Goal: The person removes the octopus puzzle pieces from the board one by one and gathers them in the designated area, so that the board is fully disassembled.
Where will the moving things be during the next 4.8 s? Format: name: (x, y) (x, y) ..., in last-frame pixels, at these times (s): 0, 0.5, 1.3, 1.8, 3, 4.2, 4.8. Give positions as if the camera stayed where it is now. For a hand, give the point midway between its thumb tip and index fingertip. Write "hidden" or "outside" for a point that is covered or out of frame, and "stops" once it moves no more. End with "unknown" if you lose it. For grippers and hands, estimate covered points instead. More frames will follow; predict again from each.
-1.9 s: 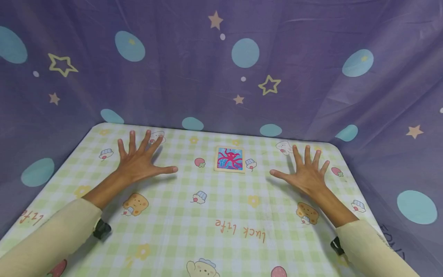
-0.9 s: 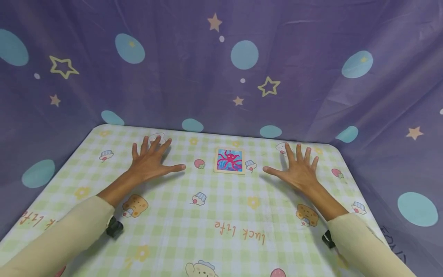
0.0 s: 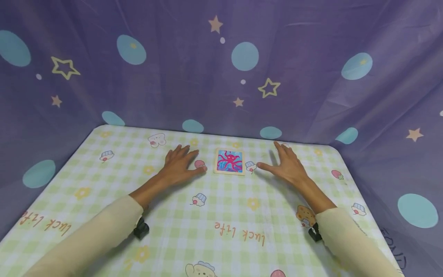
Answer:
left hand: (196, 158) (205, 163) (210, 163) stops
right hand: (263, 152) (255, 149) (241, 151) (233, 152) (219, 154) stops

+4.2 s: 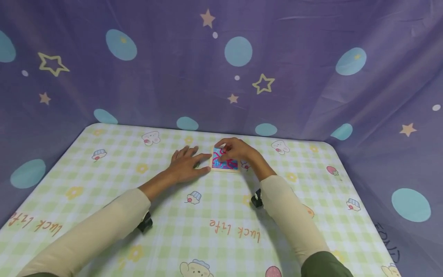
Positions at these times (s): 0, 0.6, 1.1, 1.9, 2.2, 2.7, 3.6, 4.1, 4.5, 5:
light blue corner puzzle piece: (217, 151) (218, 149) (219, 148) (226, 149) (230, 150) (241, 151) (248, 153) (248, 154) (248, 154) hidden
right hand: (212, 154) (213, 153) (214, 148) (222, 148) (227, 149) (238, 149) (246, 153) (246, 153) (245, 150) (232, 151)

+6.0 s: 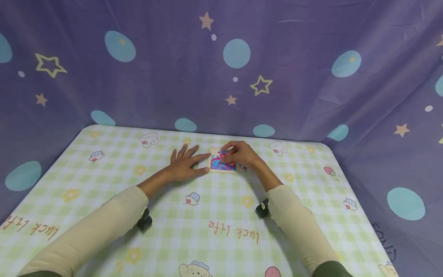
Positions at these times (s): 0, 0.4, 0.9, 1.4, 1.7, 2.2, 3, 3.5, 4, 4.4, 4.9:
right hand: (216, 156) (215, 156) (214, 156) (214, 156) (214, 156) (214, 154) (220, 152) (218, 151) (220, 149) (221, 152) (228, 151)

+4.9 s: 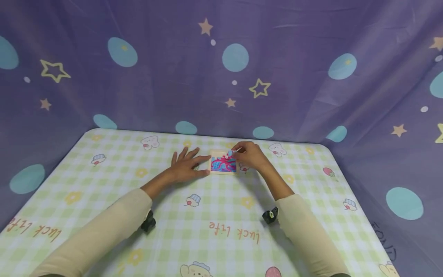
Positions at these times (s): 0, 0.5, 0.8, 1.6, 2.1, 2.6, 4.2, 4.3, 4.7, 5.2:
blue and red edge puzzle piece: (230, 154) (241, 156) (247, 157) (258, 157) (258, 158) (257, 158) (261, 159) stops
right hand: (227, 153) (239, 155) (244, 155) (257, 156) (256, 157) (251, 155) (222, 157) (222, 157) (223, 159) (225, 160)

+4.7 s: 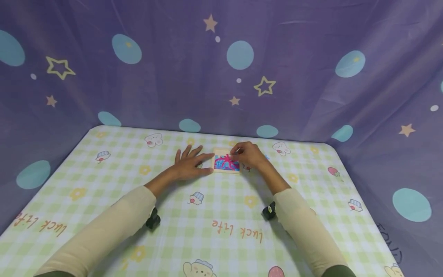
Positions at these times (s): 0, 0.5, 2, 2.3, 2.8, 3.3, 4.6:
blue and pink corner puzzle piece: (236, 153) (237, 154) (237, 151) (241, 150) (253, 151) (266, 151) (275, 159)
right hand: (226, 157) (229, 158) (233, 152) (237, 150) (249, 150) (263, 150) (270, 155)

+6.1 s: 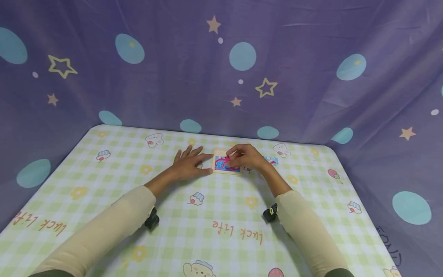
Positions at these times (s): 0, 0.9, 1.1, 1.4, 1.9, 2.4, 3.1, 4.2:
puzzle piece with red tentacle: (219, 160) (220, 160) (220, 161) (220, 161) (221, 160) (222, 159) (223, 158) (241, 162)
right hand: (223, 159) (219, 161) (219, 162) (219, 162) (219, 163) (218, 160) (220, 157) (241, 159)

